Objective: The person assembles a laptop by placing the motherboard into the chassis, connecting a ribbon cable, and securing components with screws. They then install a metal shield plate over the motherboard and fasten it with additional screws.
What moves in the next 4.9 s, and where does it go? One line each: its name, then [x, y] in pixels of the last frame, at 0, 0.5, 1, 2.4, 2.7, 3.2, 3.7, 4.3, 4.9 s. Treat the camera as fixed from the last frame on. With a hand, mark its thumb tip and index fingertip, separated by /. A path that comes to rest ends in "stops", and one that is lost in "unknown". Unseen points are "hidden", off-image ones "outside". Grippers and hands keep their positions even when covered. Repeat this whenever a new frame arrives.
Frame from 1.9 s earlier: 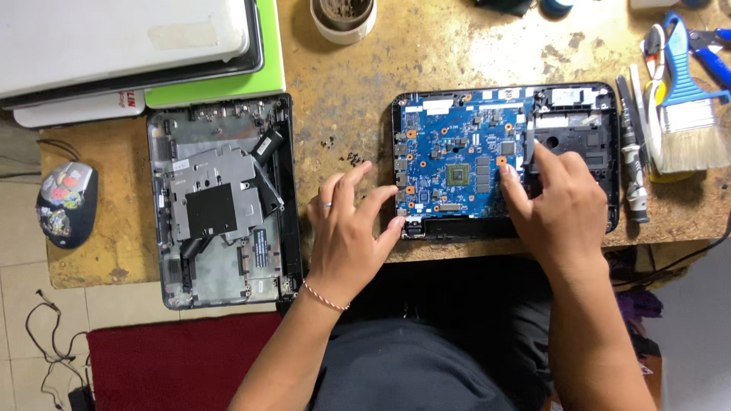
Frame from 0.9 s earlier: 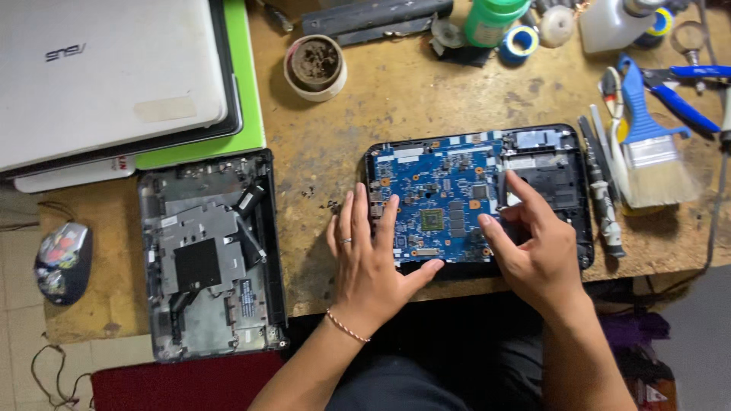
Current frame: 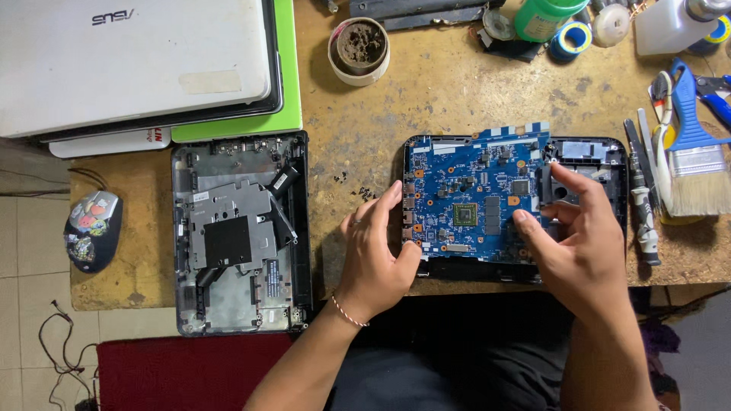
blue laptop motherboard: [473, 198] [472, 198] [478, 199] [467, 196] [463, 192] [458, 200] [459, 198] stops
black tweezers: [635, 148] [635, 148] [635, 148] [635, 148] [635, 148] [635, 148] [635, 148] [618, 190] [589, 256]
left hand: [411, 244]/[400, 187] [408, 229]/[405, 192] [391, 236]/[408, 193] [418, 229]/[425, 197] [481, 233]/[487, 185] [495, 234]/[494, 179] [502, 244]/[511, 189] [523, 249]/[518, 248] [497, 271]/[500, 227]
right hand: [516, 215]/[549, 165] [515, 220]/[542, 183] [508, 225]/[555, 171] [499, 223]/[535, 175] [498, 223]/[540, 176] [495, 229]/[533, 182] [557, 225]/[574, 188] [629, 141]/[647, 158] [642, 262]/[648, 259]

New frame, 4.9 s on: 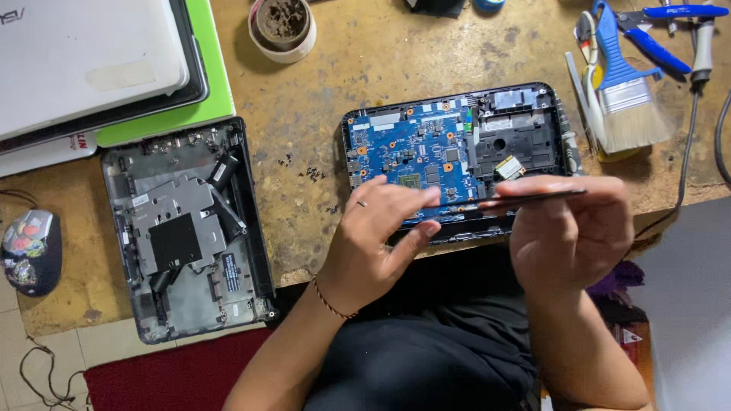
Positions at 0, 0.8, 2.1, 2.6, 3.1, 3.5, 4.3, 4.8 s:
black tweezers: [514, 200] [430, 226] [408, 239] [417, 232] [412, 232] [420, 236] [569, 98] [571, 102]
black ribbon cable with silver connector: hidden hidden [397, 234] [406, 229] [407, 230] [398, 225] [405, 221] [407, 222]
left hand: [431, 228]/[430, 185] [381, 223]/[389, 195] [386, 218]/[387, 189] [397, 246]/[396, 219] [400, 239]/[390, 229] [399, 246]/[397, 204] [401, 232]/[398, 226] [399, 233]/[398, 224]
right hand: [556, 197]/[563, 193] [444, 240]/[435, 222] [438, 257]/[435, 243] [444, 231]/[448, 227] [437, 234]/[441, 227] [445, 240]/[459, 236] [573, 142]/[578, 132] [581, 138]/[586, 130]

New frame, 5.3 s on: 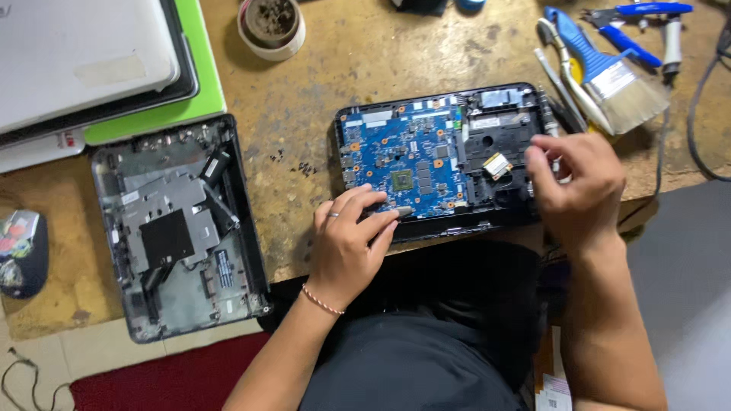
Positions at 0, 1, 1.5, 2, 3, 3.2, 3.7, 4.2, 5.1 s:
right hand: [537, 144]/[537, 138] [416, 216]/[409, 213] [414, 214]/[408, 214] [410, 214]/[407, 215] [408, 224]/[403, 218] [411, 219]/[411, 219] [412, 225]/[405, 219] [411, 227]/[406, 218] [412, 221]/[410, 213]

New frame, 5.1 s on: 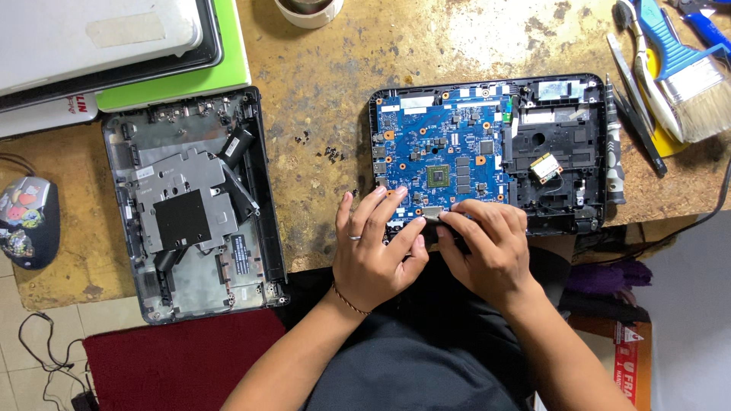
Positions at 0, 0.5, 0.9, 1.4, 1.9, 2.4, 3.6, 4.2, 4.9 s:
left hand: [417, 234]/[423, 218] [416, 233]/[422, 218] [421, 239]/[426, 218] [419, 234]/[421, 215] [410, 234]/[419, 218] [407, 232]/[416, 221] [420, 207]/[420, 200] [419, 232]/[423, 224] [421, 234]/[425, 223]
right hand: [444, 225]/[444, 217] [447, 226]/[441, 217] [446, 211]/[445, 212] [436, 215]/[442, 213] [432, 214]/[442, 209] [425, 213]/[440, 212] [442, 199]/[441, 194] [438, 206]/[437, 197] [438, 231]/[437, 221]

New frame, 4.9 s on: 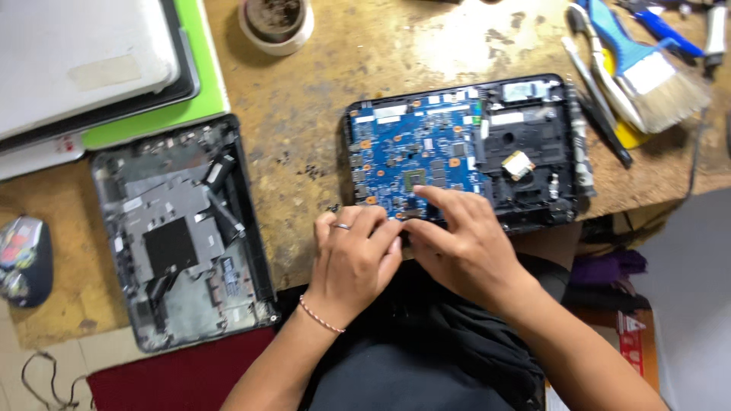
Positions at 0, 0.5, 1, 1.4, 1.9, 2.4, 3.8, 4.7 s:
gray and black precision screwdriver: [579, 139] [579, 139] [579, 139] [579, 139] [579, 139] [588, 142] [445, 167] [446, 170]
left hand: [397, 240]/[400, 229] [366, 239]/[364, 221] [364, 234]/[358, 206] [361, 218]/[358, 202] [463, 250]/[468, 241] [524, 270]/[548, 246] [320, 217]/[311, 194] [319, 211]/[313, 205]
right hand: [415, 235]/[411, 226] [400, 243]/[402, 204] [370, 229]/[385, 173] [388, 209]/[403, 163] [594, 173]/[603, 160] [600, 126]/[595, 116] [453, 191]/[464, 190] [464, 185]/[475, 195]

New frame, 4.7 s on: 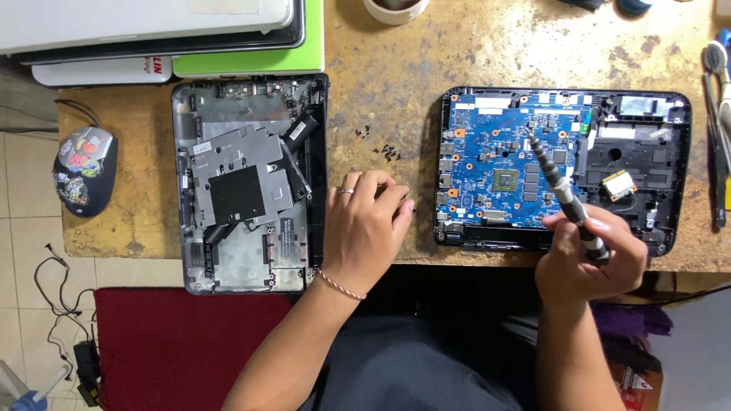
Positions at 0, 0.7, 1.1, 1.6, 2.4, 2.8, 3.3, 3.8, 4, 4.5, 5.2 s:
gray and black precision screwdriver: [565, 196] [561, 203] [567, 214] [532, 235] [539, 251] [522, 256] [505, 250] [478, 250] [473, 248] [456, 250] [464, 258]
tiny black screw: hidden [409, 194] [435, 215] [449, 224] [459, 243] [442, 243] [438, 241] hidden hidden hidden hidden
left hand: [408, 202]/[405, 195] [403, 195]/[403, 193] [430, 218]/[426, 216] [447, 229]/[442, 224] [457, 254]/[457, 245] [421, 248]/[439, 237] [412, 246]/[430, 237] [439, 250]/[435, 211] [447, 255]/[445, 222] [486, 263]/[464, 197] [493, 279]/[486, 186]
right hand: [579, 217]/[593, 231] [578, 230]/[605, 236] [596, 230]/[628, 230] [557, 237]/[587, 241] [570, 253]/[604, 252] [534, 259]/[564, 260] [511, 253]/[533, 252] [498, 252]/[510, 266] [492, 269]/[491, 252] [465, 247]/[512, 257] [459, 279]/[458, 219]

